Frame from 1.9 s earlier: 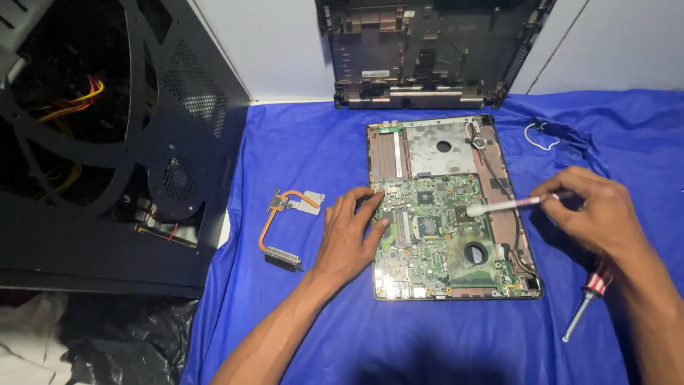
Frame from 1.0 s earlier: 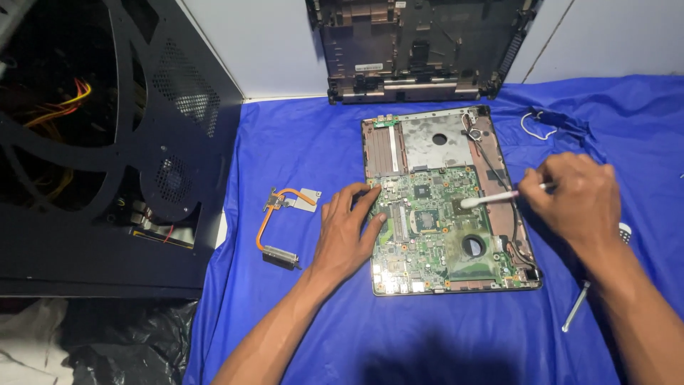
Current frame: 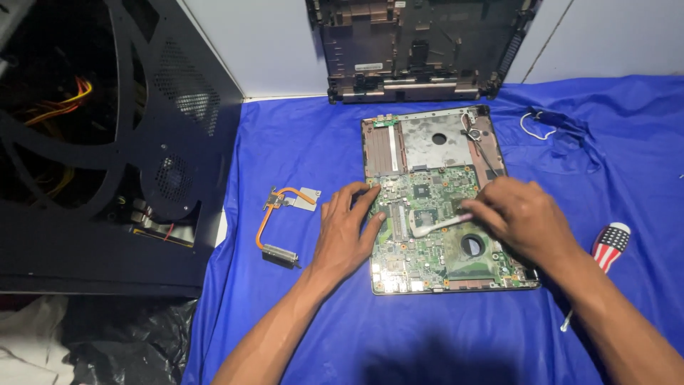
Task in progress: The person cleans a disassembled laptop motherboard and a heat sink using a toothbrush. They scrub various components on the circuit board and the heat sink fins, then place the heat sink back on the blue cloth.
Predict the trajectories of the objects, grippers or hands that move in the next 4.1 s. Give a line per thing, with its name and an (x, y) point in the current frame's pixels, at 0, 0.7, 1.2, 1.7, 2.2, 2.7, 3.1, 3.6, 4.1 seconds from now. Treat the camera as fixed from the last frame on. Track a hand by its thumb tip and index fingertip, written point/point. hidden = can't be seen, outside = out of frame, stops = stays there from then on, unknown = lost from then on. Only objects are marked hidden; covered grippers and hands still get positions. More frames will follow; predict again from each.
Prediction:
white and pink toothbrush: (460, 219) (461, 207) (458, 236) (465, 238) (467, 230) (458, 219) (441, 238) (434, 241) (423, 249)
right hand: (464, 210)/(489, 212) (476, 196)/(501, 204) (463, 224)/(479, 227) (477, 212)/(491, 223) (487, 201)/(499, 217) (475, 191)/(494, 207) (454, 214)/(474, 227) (454, 221)/(473, 232) (442, 234)/(459, 243)

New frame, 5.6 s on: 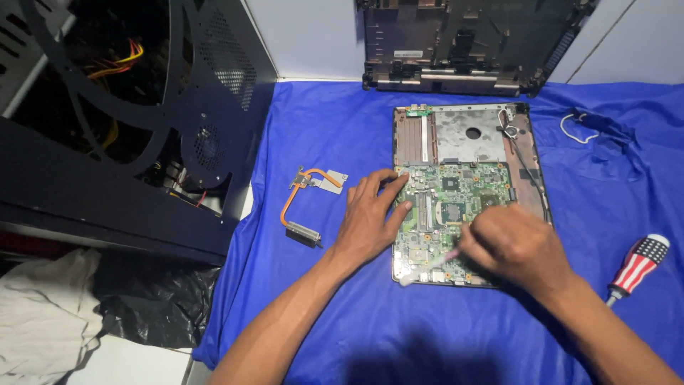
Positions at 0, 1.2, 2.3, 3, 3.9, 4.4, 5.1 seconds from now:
white and pink toothbrush: (447, 258) (503, 196) (472, 223) (463, 227) (484, 210) (484, 212) (503, 200)
heat sink with copper pipe: (291, 196) (311, 191) (376, 209) (381, 212) (379, 213) (361, 205) (365, 209)
left hand: (409, 203)/(406, 174) (308, 233)/(314, 212) (424, 229)/(419, 207) (429, 237)/(423, 213) (425, 235)/(418, 206) (414, 225)/(411, 204) (426, 233)/(424, 212)
right hand: (459, 227)/(484, 242) (536, 191)/(534, 194) (491, 229)/(495, 224) (480, 233)/(486, 229) (506, 214)/(512, 214) (501, 214)/(505, 220) (497, 221)/(494, 224)

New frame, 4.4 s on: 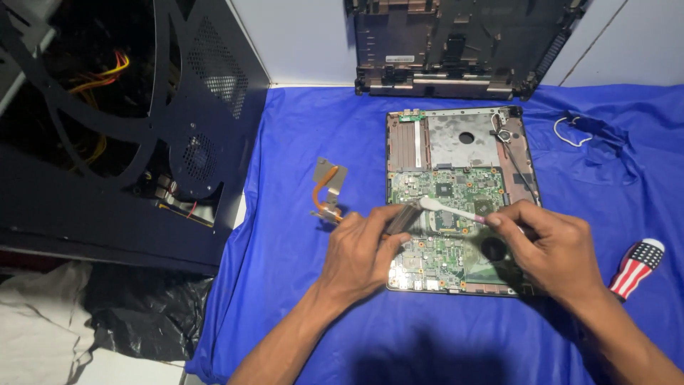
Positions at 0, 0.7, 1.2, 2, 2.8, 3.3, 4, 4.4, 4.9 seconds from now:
white and pink toothbrush: (476, 218) (494, 207) (472, 213) (459, 219) (453, 221) (450, 226) (549, 169) (496, 183) (493, 186)
heat sink with copper pipe: (351, 214) (354, 218) (347, 213) (352, 222) (358, 212) (360, 216) (447, 200) (411, 180) (413, 182)
left hand: (404, 233)/(401, 212) (416, 242)/(414, 220) (403, 233)/(397, 210) (408, 237)/(399, 208) (399, 228)/(392, 199) (404, 235)/(399, 203) (416, 250)/(423, 216) (397, 224)/(409, 201) (399, 226)/(412, 201)
right hand: (493, 221)/(496, 227) (489, 228)/(486, 231) (490, 224)/(489, 222) (480, 228)/(494, 233) (471, 234)/(477, 235) (468, 236)/(476, 235) (518, 199)/(531, 229) (512, 198)/(504, 190) (512, 203)/(510, 199)

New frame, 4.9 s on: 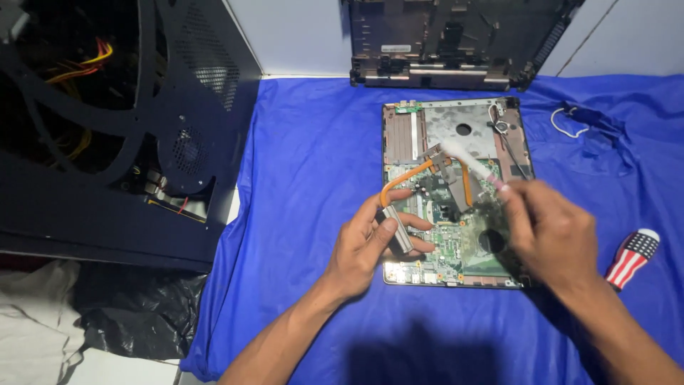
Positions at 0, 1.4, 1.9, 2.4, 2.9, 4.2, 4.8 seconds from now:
white and pink toothbrush: (489, 178) (431, 218) (444, 214) (430, 223) (468, 193) (463, 208) (448, 224)
heat sink with copper pipe: (409, 174) (408, 260) (413, 264) (413, 265) (381, 240) (406, 194) (381, 180)
left hand: (395, 220)/(408, 193) (390, 223)/(417, 199) (400, 226)/(415, 254) (398, 226)/(414, 248) (357, 198)/(382, 233) (397, 240)/(406, 203) (394, 243)/(386, 206)
right hand: (509, 195)/(506, 190) (460, 232)/(447, 220) (476, 223)/(454, 217) (458, 235)/(441, 225) (495, 204)/(477, 197) (482, 219)/(466, 204) (466, 233)/(453, 225)

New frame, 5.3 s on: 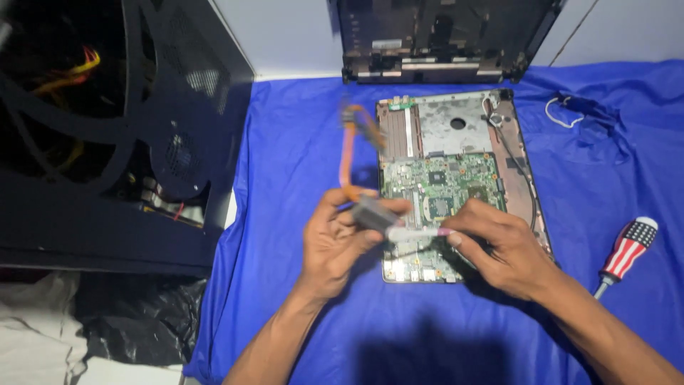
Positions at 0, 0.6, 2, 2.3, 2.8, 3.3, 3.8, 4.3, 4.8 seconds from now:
white and pink toothbrush: (438, 232) (430, 231) (456, 190) (485, 174) (526, 172) (524, 176) (462, 187) (462, 192) (479, 178)
heat sink with copper pipe: (348, 171) (354, 176) (407, 180) (385, 171) (440, 227) (428, 224) (374, 201) (370, 203) (375, 212)
left hand: (381, 237)/(370, 194) (404, 243)/(388, 212) (406, 245)/(412, 223) (394, 237)/(394, 216) (399, 235)/(407, 219) (423, 238)/(428, 217) (365, 197)/(380, 185) (360, 196)/(374, 183) (369, 202)/(382, 186)
right hand: (451, 235)/(437, 231) (445, 232)/(431, 228) (475, 206)/(468, 195) (497, 193)/(491, 192) (556, 184)/(492, 189) (477, 203)/(493, 199) (482, 199)/(469, 186) (484, 202)/(469, 191) (496, 190)/(486, 177)

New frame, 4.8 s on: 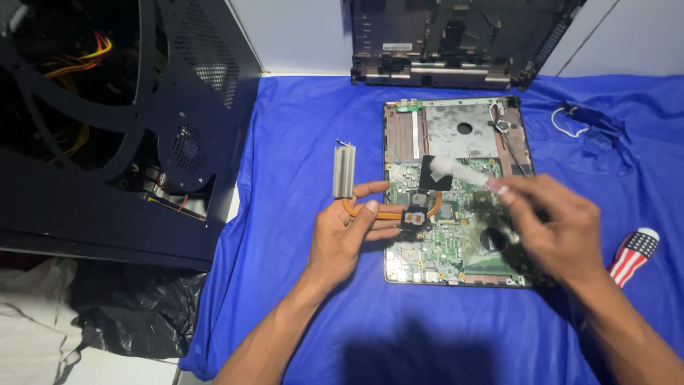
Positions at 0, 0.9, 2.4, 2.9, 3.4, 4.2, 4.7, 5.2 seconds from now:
white and pink toothbrush: (486, 182) (459, 224) (477, 185) (462, 188) (466, 189) (458, 194) (441, 205) (443, 205)
heat sink with copper pipe: (382, 212) (413, 268) (349, 202) (362, 207) (351, 210) (360, 206) (356, 202) (347, 202)
left hand: (376, 201)/(389, 186) (409, 254)/(431, 241) (387, 220)/(378, 205) (399, 226)/(388, 218) (402, 221)/(385, 214) (395, 223)/(383, 218) (388, 217)/(382, 221) (384, 215)/(372, 218)
right hand: (503, 194)/(493, 182) (484, 230)/(469, 218) (504, 207)/(485, 188) (498, 211)/(474, 187) (500, 210)/(478, 188) (487, 217)/(468, 195) (466, 225)/(449, 204) (474, 228)/(452, 204)

